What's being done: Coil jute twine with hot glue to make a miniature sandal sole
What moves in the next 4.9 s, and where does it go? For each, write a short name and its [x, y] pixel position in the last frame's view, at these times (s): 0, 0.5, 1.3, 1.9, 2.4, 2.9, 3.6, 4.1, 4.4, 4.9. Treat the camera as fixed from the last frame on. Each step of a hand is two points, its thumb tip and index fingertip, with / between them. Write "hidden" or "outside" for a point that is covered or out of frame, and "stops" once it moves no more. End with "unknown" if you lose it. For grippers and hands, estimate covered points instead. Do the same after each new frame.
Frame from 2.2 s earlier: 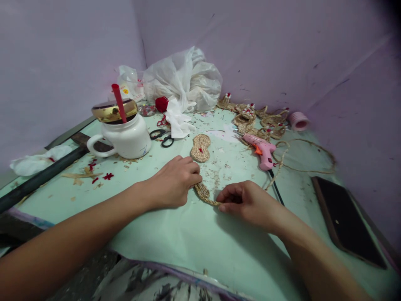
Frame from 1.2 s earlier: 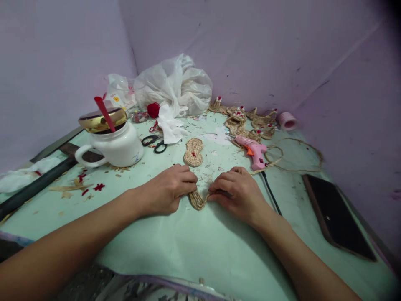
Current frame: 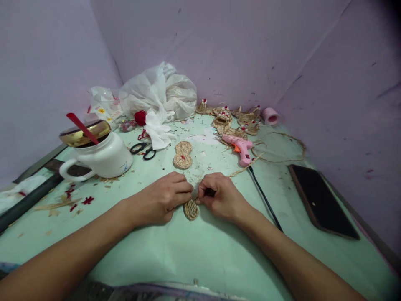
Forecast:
coiled jute sandal sole: [190, 209] [188, 203] [188, 194] [187, 192] [173, 169] [178, 155] [171, 146] [179, 154] [190, 163] [188, 163]
pink hot glue gun: [240, 146] [240, 146] [240, 146] [240, 146] [240, 146] [237, 146] [244, 163] [275, 137] [258, 151] [246, 162]
loose jute twine strand: [237, 172] [238, 173] [239, 173] [246, 172] [205, 181] [209, 152] [208, 140] [220, 155] [221, 170] [213, 168]
left hand: [180, 198]/[192, 205] [176, 197]/[187, 185] [186, 206]/[181, 201] [182, 201]/[180, 201] [175, 178]/[176, 173] [172, 163]/[172, 160] [172, 141]/[172, 152] [179, 161]/[182, 160] [188, 175]/[192, 166] [187, 173]/[190, 165]
right hand: [200, 197]/[200, 201] [198, 200]/[198, 198] [196, 205]/[198, 202] [207, 203]/[207, 202] [227, 170]/[224, 171] [237, 169]/[242, 168] [252, 177]/[255, 176] [263, 153]/[255, 148] [252, 169]/[243, 169] [241, 179]/[240, 180]

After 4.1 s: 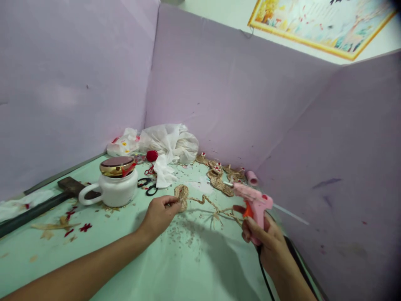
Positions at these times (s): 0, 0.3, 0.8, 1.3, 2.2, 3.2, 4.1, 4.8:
coiled jute sandal sole: [181, 197] [189, 207] [188, 208] [186, 207] [188, 214] [192, 218] [187, 212] [189, 212]
pink hot glue gun: [254, 203] [242, 211] [234, 218] [233, 218] [224, 240] [231, 220] [224, 224] [222, 224]
loose jute twine strand: [213, 206] [212, 220] [207, 217] [204, 216] [227, 216] [212, 228] [208, 229] [208, 230]
left hand: [181, 204]/[182, 203] [187, 219]/[190, 212] [186, 217]/[189, 210] [183, 217]/[186, 208] [190, 217]/[195, 220] [183, 206]/[179, 207] [184, 220]/[186, 212] [186, 222]/[189, 214]
right hand: [246, 214]/[241, 208] [238, 225]/[231, 224] [230, 233]/[228, 234] [228, 233]/[224, 231] [228, 247]/[219, 236] [231, 229]/[229, 233] [227, 234]/[228, 243] [225, 235]/[222, 236]

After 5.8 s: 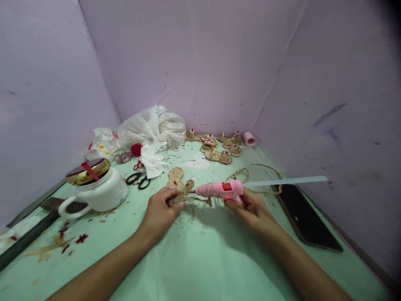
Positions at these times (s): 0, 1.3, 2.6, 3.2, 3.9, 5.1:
coiled jute sandal sole: [184, 192] [183, 192] [185, 195] [170, 186] [175, 184] [181, 211]
pink hot glue gun: [223, 191] [225, 189] [230, 183] [236, 176] [227, 164] [226, 169]
loose jute twine strand: [207, 201] [207, 200] [210, 204] [199, 176] [198, 188] [208, 207]
left hand: [184, 202]/[183, 196] [182, 201]/[181, 194] [182, 203]/[184, 195] [166, 186]/[164, 187] [174, 195]/[172, 189] [175, 214]/[178, 211]
right hand: [227, 201]/[229, 204] [226, 200]/[227, 202] [231, 192]/[230, 192] [238, 184]/[242, 191] [226, 165]/[226, 166] [218, 198]/[211, 204]

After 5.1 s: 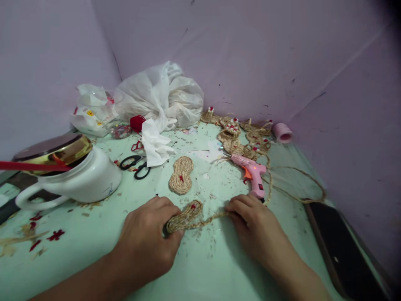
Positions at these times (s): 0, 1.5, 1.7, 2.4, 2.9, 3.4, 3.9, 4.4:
coiled jute sandal sole: [184, 217] [189, 216] [189, 219] [190, 221] [191, 222] [195, 219] [197, 215] [197, 215]
loose jute twine strand: [218, 216] [216, 235] [211, 230] [210, 228] [221, 226] [263, 217] [275, 215] [275, 210]
left hand: [177, 225]/[180, 218] [183, 226]/[185, 219] [183, 229]/[188, 224] [181, 230]/[187, 224] [180, 231]/[187, 229] [192, 230]/[190, 221] [189, 223]/[188, 223] [189, 221]/[190, 226]
right hand: [235, 210]/[224, 215] [221, 239]/[231, 249] [217, 227]/[217, 232] [217, 227]/[214, 233] [209, 223]/[217, 232] [207, 222]/[214, 232] [213, 222]/[215, 226] [218, 210]/[214, 213]

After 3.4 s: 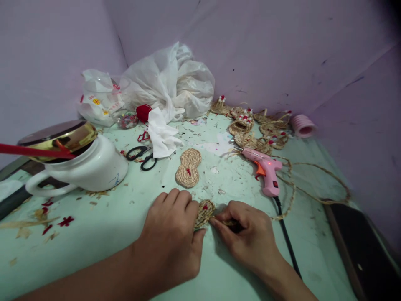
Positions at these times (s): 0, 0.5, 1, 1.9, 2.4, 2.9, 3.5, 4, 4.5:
coiled jute sandal sole: [202, 213] [204, 209] [205, 209] [206, 211] [204, 214] [195, 216] [197, 219] [206, 214] [216, 223]
loose jute twine strand: [279, 217] [293, 215] [293, 210] [287, 202] [288, 210] [269, 218] [268, 221] [238, 208] [294, 235]
left hand: [199, 225]/[197, 215] [196, 217]/[195, 217] [196, 216]/[197, 221] [197, 218]/[201, 220] [192, 225]/[193, 229] [189, 223]/[192, 219] [194, 225]/[194, 222] [193, 224]/[194, 219] [205, 231]/[213, 215]
right hand: [215, 218]/[222, 227] [221, 218]/[223, 222] [226, 206]/[222, 209] [219, 200]/[220, 200] [220, 212]/[217, 209] [209, 228]/[201, 231] [208, 225]/[211, 235] [256, 198]/[258, 189] [226, 233]/[223, 219]

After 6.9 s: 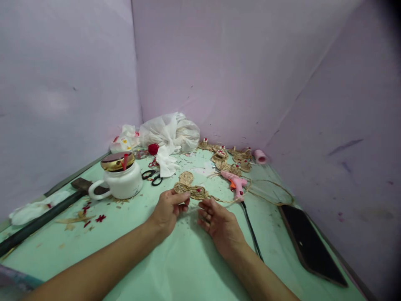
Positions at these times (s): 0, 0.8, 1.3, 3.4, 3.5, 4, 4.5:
coiled jute sandal sole: [191, 191] [175, 176] [167, 167] [177, 183] hidden hidden hidden
pink hot glue gun: [236, 182] [235, 181] [248, 227] [225, 203] stops
loose jute twine strand: [227, 203] [214, 200] [207, 198] [202, 213] hidden hidden hidden
right hand: [211, 198]/[206, 201] [232, 192]/[238, 198] [275, 240]/[266, 235] [225, 218]/[216, 220] [224, 219]/[216, 222] [224, 217]/[221, 226] [225, 217]/[221, 225]

